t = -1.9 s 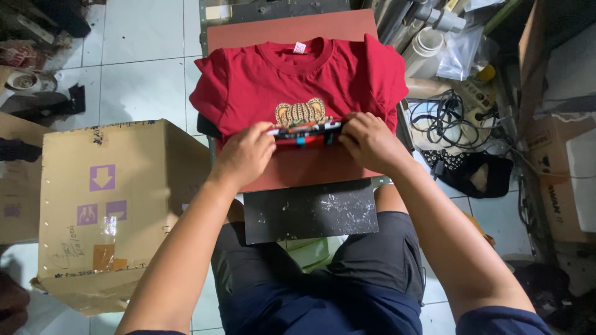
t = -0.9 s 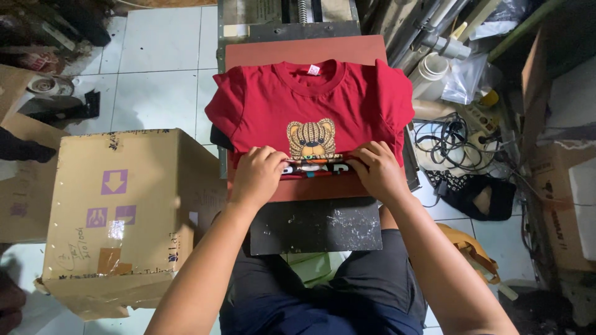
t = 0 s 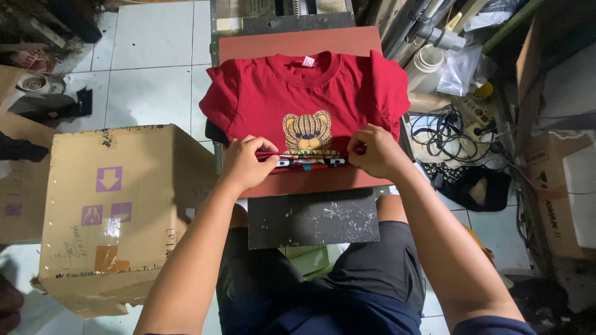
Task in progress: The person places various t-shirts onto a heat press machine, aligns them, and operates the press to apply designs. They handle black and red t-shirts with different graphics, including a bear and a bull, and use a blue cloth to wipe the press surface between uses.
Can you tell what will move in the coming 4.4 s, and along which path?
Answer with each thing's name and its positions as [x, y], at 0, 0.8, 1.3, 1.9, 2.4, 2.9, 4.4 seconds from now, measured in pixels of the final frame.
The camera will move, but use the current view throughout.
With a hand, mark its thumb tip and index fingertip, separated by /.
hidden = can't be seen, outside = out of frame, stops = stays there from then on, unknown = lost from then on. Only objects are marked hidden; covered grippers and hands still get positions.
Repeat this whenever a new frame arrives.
left hand: [278, 158]/[274, 152] [274, 154]/[278, 151] [282, 159]/[277, 155] [289, 164]/[283, 153] [286, 169]/[286, 156] [281, 165]/[279, 158] [274, 161]/[271, 143]
right hand: [347, 157]/[351, 150] [346, 159]/[344, 148] [352, 144]/[351, 141] [351, 149]/[352, 143] [348, 165]/[352, 157] [344, 160]/[353, 159] [349, 157]/[350, 140]

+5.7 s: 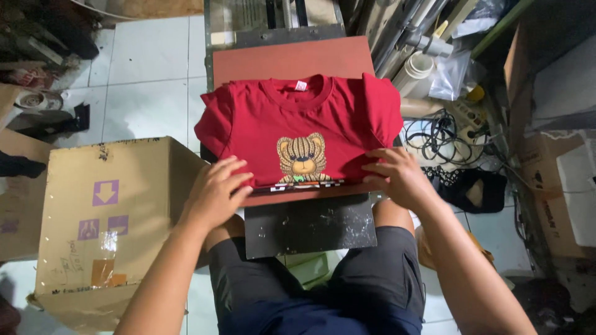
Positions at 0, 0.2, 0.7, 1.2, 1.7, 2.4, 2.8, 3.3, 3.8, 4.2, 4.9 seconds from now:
red t-shirt with striped teddy bear: [301, 132] [302, 132] [298, 132] [249, 131] [30, 214] [105, 225] [107, 230] stops
red t-shirt with orange-hat bear: hidden hidden hidden [288, 151] [288, 151] [288, 151] [288, 151] [301, 137] stops
left hand: [251, 189]/[251, 177] [247, 185]/[245, 178] [239, 178]/[241, 173] [97, 160]/[105, 154] outside [137, 287]/[118, 263] [183, 237]/[176, 227] [273, 199]/[266, 175] [251, 197]/[255, 172] [242, 186]/[251, 170] [241, 186]/[249, 168]
right hand: [365, 182]/[365, 169] [368, 171]/[368, 166] [382, 169]/[379, 164] [412, 122]/[397, 113] [139, 123]/[123, 118] [196, 232]/[161, 216] [251, 208]/[248, 201] [347, 189]/[348, 174] [360, 185]/[357, 165] [366, 174]/[353, 161] [365, 177]/[357, 162]

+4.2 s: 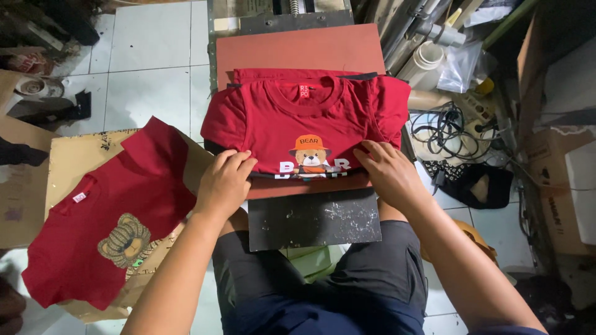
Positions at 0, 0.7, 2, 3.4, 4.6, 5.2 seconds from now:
red t-shirt with orange-hat bear: [307, 128] [303, 129] [189, 151] [61, 230] [28, 275] [28, 275]
black t-shirt with orange-hat bear: hidden hidden [269, 149] [269, 149] [245, 128] [52, 235]
left hand: [244, 177]/[253, 161] [243, 177]/[251, 159] [119, 150]/[111, 147] [160, 256]/[149, 237] [128, 142]/[118, 136] [6, 319]/[9, 318]
right hand: [370, 166]/[357, 154] [368, 169]/[361, 154] [352, 103]/[340, 99] [207, 185]/[210, 184] [337, 86]/[327, 79] [147, 177]/[140, 189]

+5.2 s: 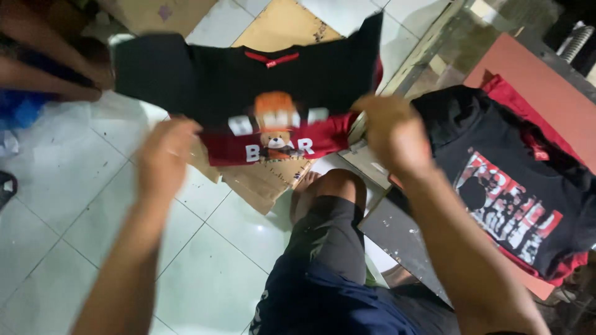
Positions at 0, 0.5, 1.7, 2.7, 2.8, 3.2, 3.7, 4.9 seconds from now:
black t-shirt with orange-hat bear: [265, 88] [271, 107] [275, 115] [275, 115] [275, 115] [275, 115] hidden hidden
black t-shirt with red and white graphic: [510, 186] [510, 186] [568, 193] [315, 45] [290, 63] [276, 103] [287, 101] [289, 126]
red t-shirt with colorful bull: hidden hidden [514, 184] [514, 184] [514, 184] [514, 184] [514, 184] [538, 194]
left hand: [193, 128]/[196, 129] [227, 170]/[229, 155] [476, 177]/[477, 171] [155, 24]/[152, 28] [164, 87]/[175, 87] [202, 150]/[206, 148] [269, 162]/[269, 141] [438, 181]/[448, 176]
right hand: [375, 111]/[359, 115] [336, 149]/[329, 138] [556, 257]/[564, 248] [454, 53]/[448, 46] [402, 89]/[387, 78] [348, 137]/[338, 133] [332, 157]/[322, 143] [548, 265]/[548, 258]

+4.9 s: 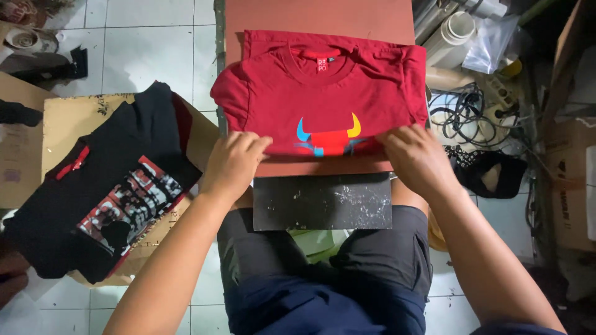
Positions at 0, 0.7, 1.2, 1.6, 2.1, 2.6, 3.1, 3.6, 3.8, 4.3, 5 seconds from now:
red t-shirt with colorful bull: [326, 107] [70, 183] [85, 204] [79, 199] [90, 192] [96, 194] [94, 189] [79, 237] [194, 149] [322, 102] [322, 106]
left hand: [264, 153]/[266, 143] outside [86, 277]/[84, 274] [118, 257]/[99, 241] [158, 223]/[137, 202] [146, 235]/[127, 231] [106, 257]/[100, 252] outside [1, 114]/outside [270, 160]/[260, 147] [220, 120]/[216, 123]
right hand: [389, 148]/[385, 143] [150, 90]/[140, 94] [169, 185]/[166, 189] [159, 208]/[139, 206] [170, 220]/[143, 201] [178, 216]/[158, 203] [172, 189]/[171, 191] [167, 150]/[156, 138] [311, 53]/[300, 37] [398, 154]/[391, 144] [418, 124]/[426, 119]

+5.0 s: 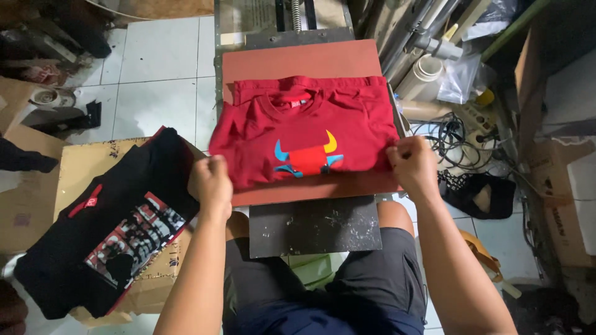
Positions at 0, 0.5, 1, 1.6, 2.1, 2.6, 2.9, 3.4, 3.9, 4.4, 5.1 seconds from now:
red t-shirt with colorful bull: [304, 140] [306, 151] [308, 102] [306, 127] [300, 126] [310, 147] [307, 146] [313, 91] [301, 102] [310, 117] [310, 134]
left hand: [216, 156]/[213, 159] [221, 149]/[219, 149] [231, 76]/[209, 53] [256, 170]/[237, 162] [250, 153]/[231, 156] [252, 166]/[252, 170] [229, 194]/[237, 159] [210, 62]/[209, 45] [250, 135]/[242, 124] [230, 143]/[231, 149] [249, 202]/[238, 200]
right hand: [391, 150]/[398, 146] [411, 145]/[413, 133] [400, 66]/[407, 60] [386, 148]/[396, 148] [382, 143]/[381, 141] [396, 168]/[399, 165] [381, 140]/[387, 134] [408, 71]/[436, 23] [373, 132]/[381, 121] [399, 143]/[401, 145] [397, 185]/[408, 184]

